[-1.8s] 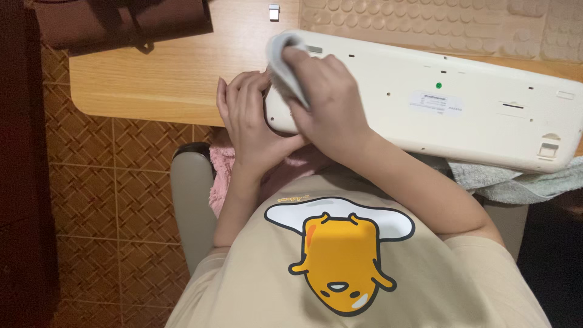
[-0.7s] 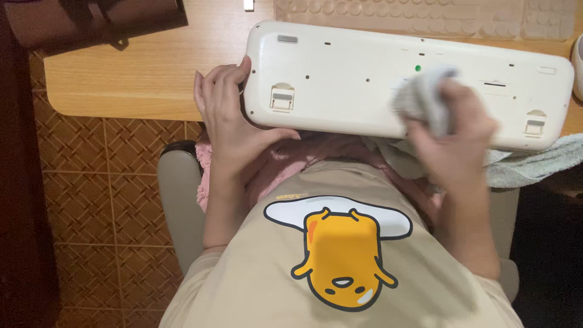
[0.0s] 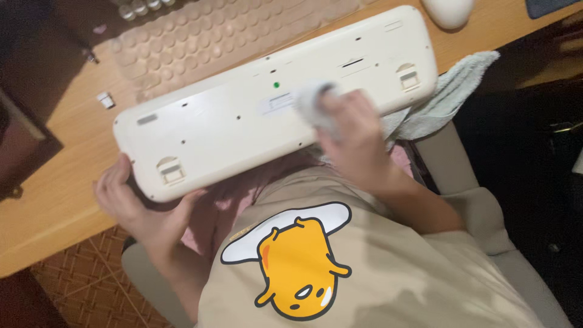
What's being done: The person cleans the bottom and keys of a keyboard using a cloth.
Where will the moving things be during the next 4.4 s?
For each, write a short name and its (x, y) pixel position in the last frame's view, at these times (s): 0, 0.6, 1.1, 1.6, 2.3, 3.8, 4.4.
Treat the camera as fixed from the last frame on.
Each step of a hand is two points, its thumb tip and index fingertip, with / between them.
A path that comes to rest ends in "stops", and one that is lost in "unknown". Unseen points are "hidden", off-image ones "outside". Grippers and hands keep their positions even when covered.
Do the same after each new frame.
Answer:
white keyboard: (276, 103) (274, 110) (268, 115) (264, 114) (263, 123) (269, 130) (270, 129)
small gray-white cloth: (315, 106) (320, 73) (338, 48) (423, 24) (405, 25) (397, 36) (398, 43)
left hand: (209, 187)/(128, 160) (203, 193)/(123, 166) (199, 198)/(116, 169) (196, 204)/(114, 165) (199, 207)/(115, 167) (202, 206)/(123, 152) (202, 207)/(124, 151)
right hand: (324, 129)/(323, 99) (318, 98)/(321, 63) (335, 78)/(341, 42) (410, 38)/(430, 6) (395, 39)/(416, 12) (390, 55)/(405, 25) (387, 63)/(408, 30)

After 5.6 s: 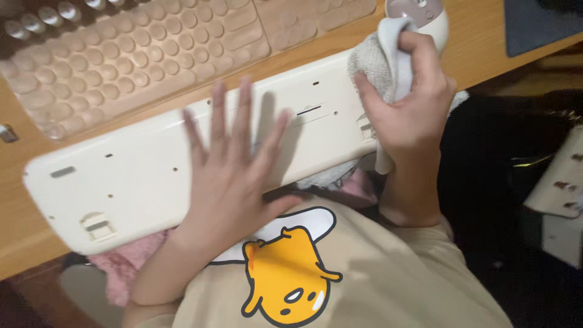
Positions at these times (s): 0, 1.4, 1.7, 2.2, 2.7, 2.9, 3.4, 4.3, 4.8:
white keyboard: (214, 149) (204, 155) (205, 153) (209, 154) (206, 154) (207, 153) (205, 155) (203, 155) (211, 154)
small gray-white cloth: (380, 62) (341, 66) (351, 65) (427, 36) (389, 49) (375, 51) (331, 87) (350, 36) (309, 43)
left hand: (302, 206)/(286, 114) (303, 184)/(307, 115) (305, 185)/(310, 115) (307, 186)/(311, 115) (307, 185)/(310, 115) (306, 185)/(311, 114) (304, 184)/(306, 115) (275, 192)/(238, 119) (277, 189)/(237, 117)
right hand: (362, 78)/(387, 50) (332, 92)/(352, 64) (343, 89)/(363, 58) (404, 52)/(434, 30) (387, 72)/(393, 47) (371, 79)/(378, 49) (335, 113)/(330, 89) (333, 48)/(344, 24) (306, 69)/(309, 51)

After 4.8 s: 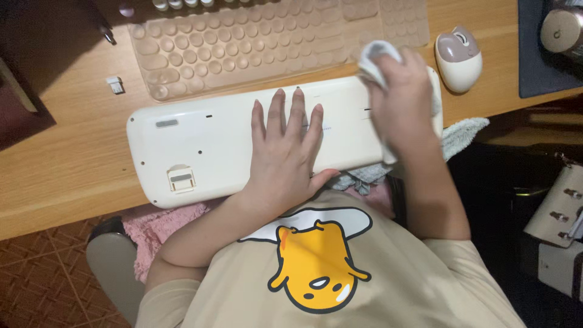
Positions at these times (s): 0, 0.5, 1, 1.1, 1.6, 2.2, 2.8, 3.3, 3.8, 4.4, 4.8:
white keyboard: (284, 137) (287, 138) (289, 137) (289, 137) (291, 135) (293, 135) (294, 137) (292, 137) (293, 133) (321, 130) (326, 127)
small gray-white cloth: (375, 62) (378, 69) (390, 66) (386, 64) (384, 66) (400, 62) (393, 59) (401, 57) (336, 73) (364, 61) (222, 85)
left hand: (335, 175)/(317, 107) (335, 176)/(317, 108) (337, 175)/(320, 109) (337, 174)/(318, 108) (338, 173)/(320, 107) (340, 176)/(324, 110) (339, 176)/(322, 110) (341, 176)/(322, 110) (339, 174)/(321, 106) (327, 183)/(313, 126) (328, 184)/(315, 137)
right hand: (368, 81)/(374, 68) (375, 89)/(375, 68) (383, 85)/(385, 64) (380, 86)/(381, 64) (377, 86)/(381, 64) (389, 79)/(395, 56) (376, 78)/(380, 56) (389, 79)/(387, 55) (340, 93)/(341, 70) (362, 71)/(362, 61) (238, 107)/(234, 93)

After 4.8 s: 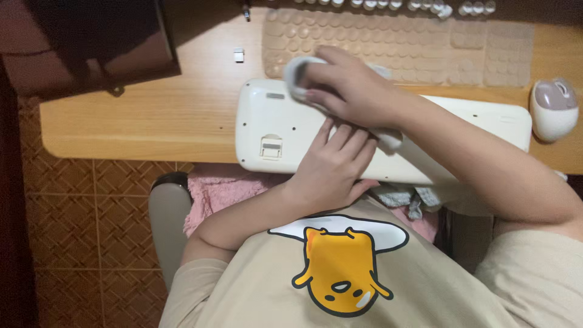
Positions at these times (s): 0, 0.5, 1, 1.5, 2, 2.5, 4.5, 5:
white keyboard: (383, 135) (384, 131) (382, 130) (382, 123) (376, 129) (361, 138) stops
small gray-white cloth: (302, 78) (302, 81) (255, 82) (276, 121) (437, 102) (331, 119) (455, 181) outside
left hand: (373, 187)/(372, 139) (377, 183)/(375, 133) (375, 185)/(375, 135) (376, 180)/(373, 133) (369, 178)/(346, 132) (331, 159)/(318, 119) (325, 152)/(322, 118) (289, 152)/(275, 125)
right hand: (310, 99)/(309, 87) (313, 101)/(310, 87) (265, 102)/(259, 90) (300, 133)/(286, 135) (430, 111)/(433, 100) (326, 143)/(326, 130) (503, 176)/(491, 157) outside

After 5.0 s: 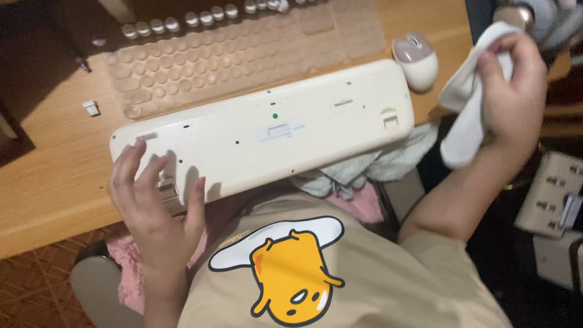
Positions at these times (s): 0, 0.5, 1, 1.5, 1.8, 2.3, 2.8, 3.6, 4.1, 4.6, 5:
white keyboard: (264, 137) (264, 137) (264, 137) (264, 137) (264, 137) (264, 137) (267, 129) (274, 138) (292, 132) (295, 126) (301, 123)
small gray-white cloth: (469, 96) (347, 115) (433, 74) (367, 54) (369, 46) (342, 42) stops
pale green terry towel: (369, 166) (369, 166) (366, 175) (355, 203) (365, 190) (476, 181) (387, 119) (342, 118) (303, 134) (279, 134) (277, 134)
left hand: (198, 180)/(166, 160) (325, 167)/(335, 129) (362, 106)/(396, 62) (329, 60)/(355, 40) (338, 59)/(362, 29) (248, 177)/(216, 115) (208, 191)/(107, 146) (224, 196)/(114, 152) (232, 194)/(118, 157) (234, 199)/(107, 159) (227, 195)/(114, 149)
right hand: (485, 62)/(490, 60) (393, 121)/(389, 97) (385, 181)/(396, 173) (408, 224)/(393, 216) (415, 213)/(403, 197) (485, 145)/(490, 121) (370, 104)/(384, 66) (319, 138)/(292, 99) (220, 173)/(162, 146) (189, 184)/(130, 144) (177, 201)/(125, 139)

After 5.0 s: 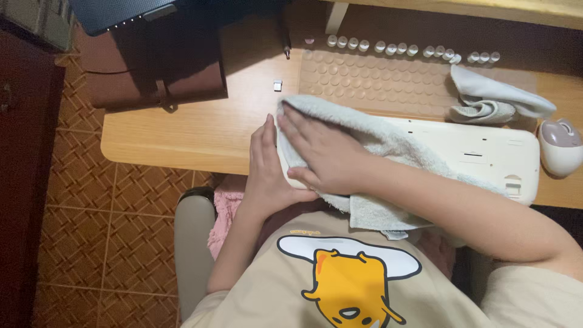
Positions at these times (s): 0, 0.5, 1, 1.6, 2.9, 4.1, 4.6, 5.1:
pale green terry towel: (383, 157) (397, 170) (433, 166) (376, 158) (372, 166) stops
right hand: (287, 174)/(279, 113) (339, 192)/(319, 158) (378, 162)/(375, 121) (303, 163)/(279, 132) (300, 170)/(280, 137) (296, 163)/(281, 127) (294, 167)/(281, 128) (295, 162)/(282, 127)

